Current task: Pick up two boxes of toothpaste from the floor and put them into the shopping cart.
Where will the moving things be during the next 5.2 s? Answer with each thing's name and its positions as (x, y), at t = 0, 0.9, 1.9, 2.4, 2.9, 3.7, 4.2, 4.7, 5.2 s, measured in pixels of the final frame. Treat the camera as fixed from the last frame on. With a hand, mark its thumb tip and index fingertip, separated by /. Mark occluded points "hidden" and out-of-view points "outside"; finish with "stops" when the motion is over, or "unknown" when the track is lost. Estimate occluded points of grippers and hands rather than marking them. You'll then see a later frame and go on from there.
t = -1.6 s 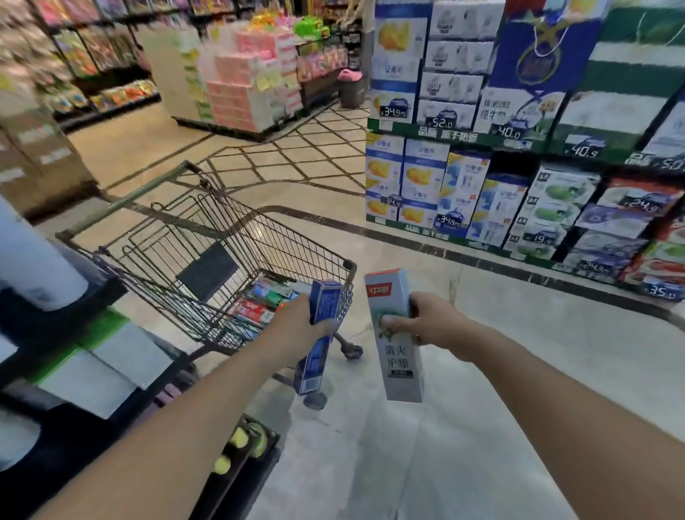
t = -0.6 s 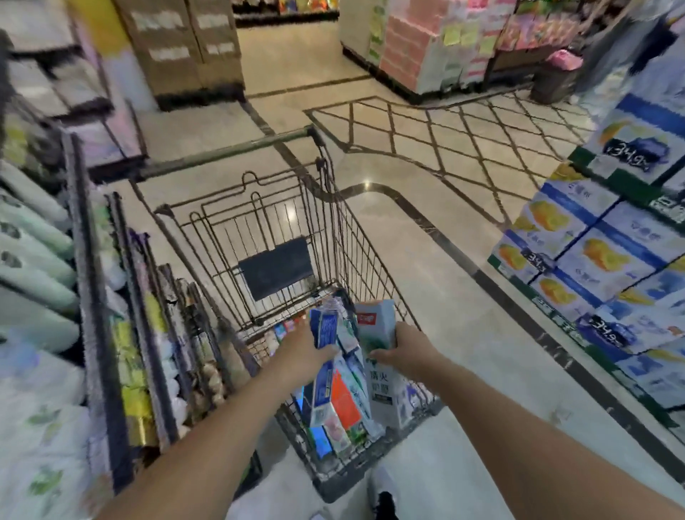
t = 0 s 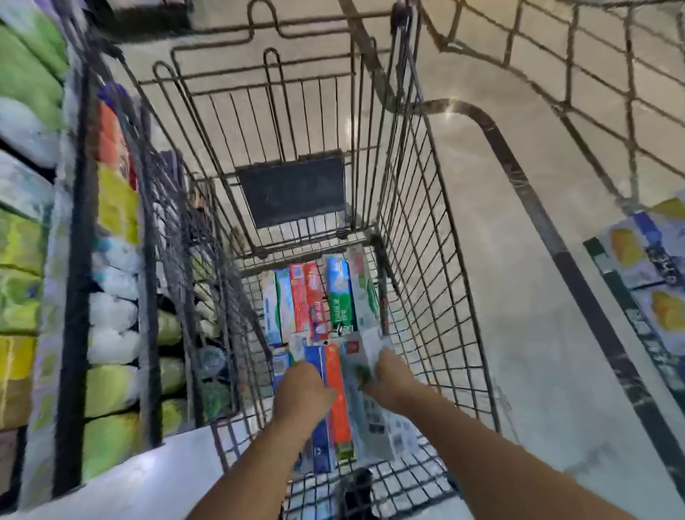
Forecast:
left hand: (329, 391)/(313, 396) (317, 352)/(294, 350) unknown
right hand: (361, 383)/(378, 366) (368, 362)/(388, 344) unknown

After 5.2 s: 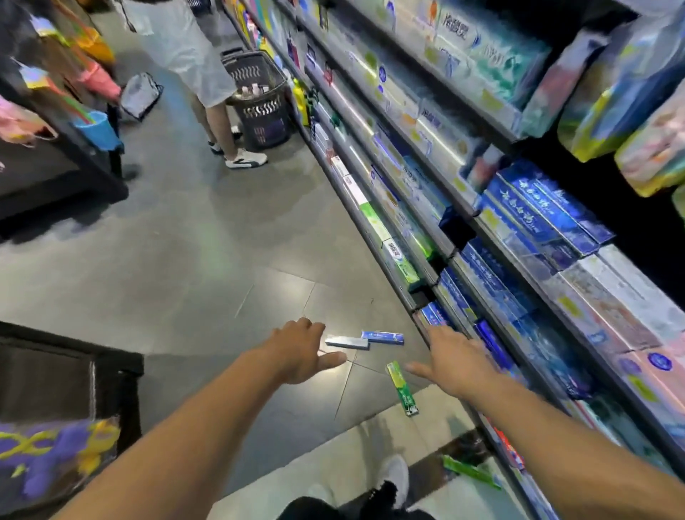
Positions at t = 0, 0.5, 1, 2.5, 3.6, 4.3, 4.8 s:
white and light blue toothpaste box: (347, 343) (347, 343) (346, 341) (594, 401) hidden hidden hidden
green toothpaste box: (402, 388) (402, 388) (397, 382) outside hidden hidden hidden
left hand: (344, 355)/(321, 330) (364, 347)/(352, 329) (350, 346)/(352, 338) (630, 425)/(620, 374) unknown
right hand: (402, 363)/(426, 335) (393, 375)/(408, 366) (395, 390)/(402, 379) outside unknown

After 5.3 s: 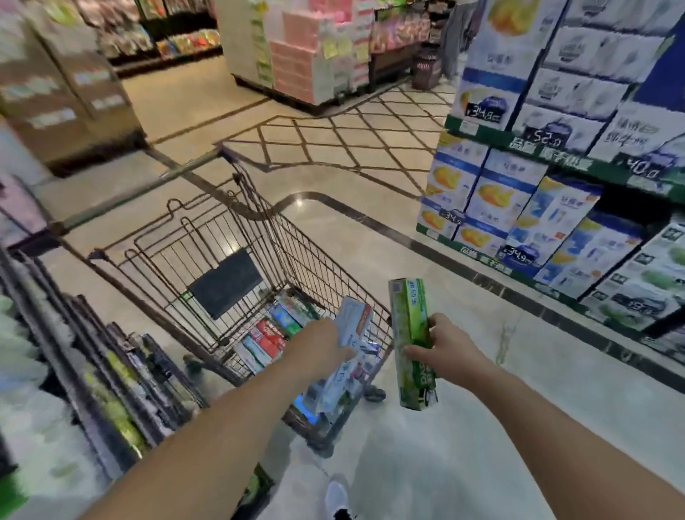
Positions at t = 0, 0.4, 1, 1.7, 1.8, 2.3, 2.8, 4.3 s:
white and light blue toothpaste box: (344, 357) (299, 320) (250, 338) (252, 354) (252, 352) (255, 343) (255, 343) hidden
green toothpaste box: (412, 343) (340, 301) (267, 311) (262, 341) (261, 341) (264, 337) (264, 337) hidden
left hand: (354, 349)/(329, 352) (307, 308)/(291, 311) (253, 326)/(241, 338) (252, 340)/(246, 353) (249, 343)/(246, 353) (259, 305)/(240, 312) (271, 259)/(236, 254) unknown
right hand: (401, 347)/(422, 330) (333, 303)/(343, 293) (264, 312)/(272, 311) (269, 338)/(271, 338) (272, 339)/(271, 341) (275, 298)/(281, 296) (306, 253)/(322, 232) unknown

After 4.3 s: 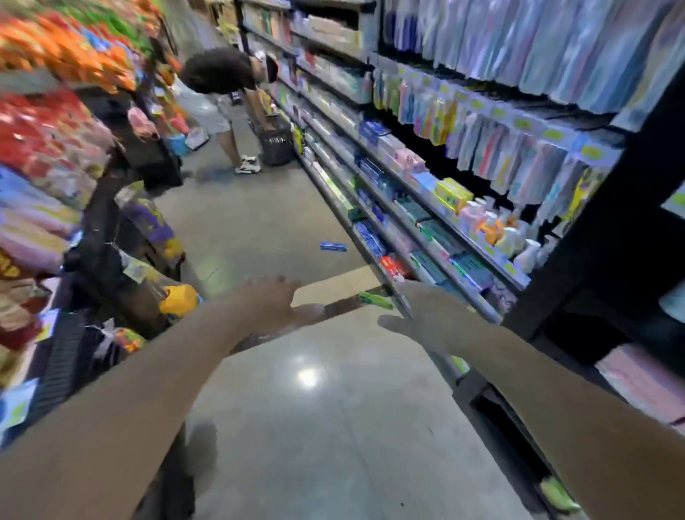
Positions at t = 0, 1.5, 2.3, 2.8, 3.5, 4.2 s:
left hand: (322, 307)/(300, 284) (274, 152)/(269, 154) (330, 136)/(333, 140) (334, 163)/(339, 168) (336, 249)/(341, 243) (336, 252)/(346, 245)
right hand: (393, 322)/(399, 293) (293, 155)/(309, 153) (342, 141)/(361, 146) (349, 172)/(366, 179) (357, 279)/(367, 285) (367, 297)/(381, 301)

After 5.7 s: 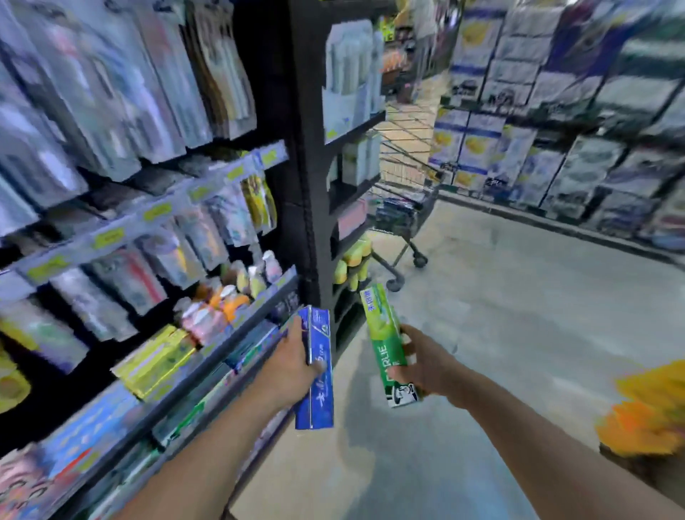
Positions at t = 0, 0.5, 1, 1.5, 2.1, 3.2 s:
blue toothpaste box: (316, 368) (393, 240) (436, 177) (446, 153) (412, 163) (402, 190)
green Darlie toothpaste box: (387, 345) (436, 240) (467, 183) (466, 154) (422, 156) (402, 185)
left hand: (328, 364)/(311, 322) (397, 240)/(384, 209) (439, 180)/(427, 161) (446, 155)/(429, 143) (411, 164)/(394, 159) (399, 188)/(387, 194)
right hand: (388, 375)/(390, 337) (434, 255)/(439, 236) (464, 190)/(471, 181) (466, 160)/(465, 153) (424, 162)/(421, 160) (413, 187)/(412, 187)

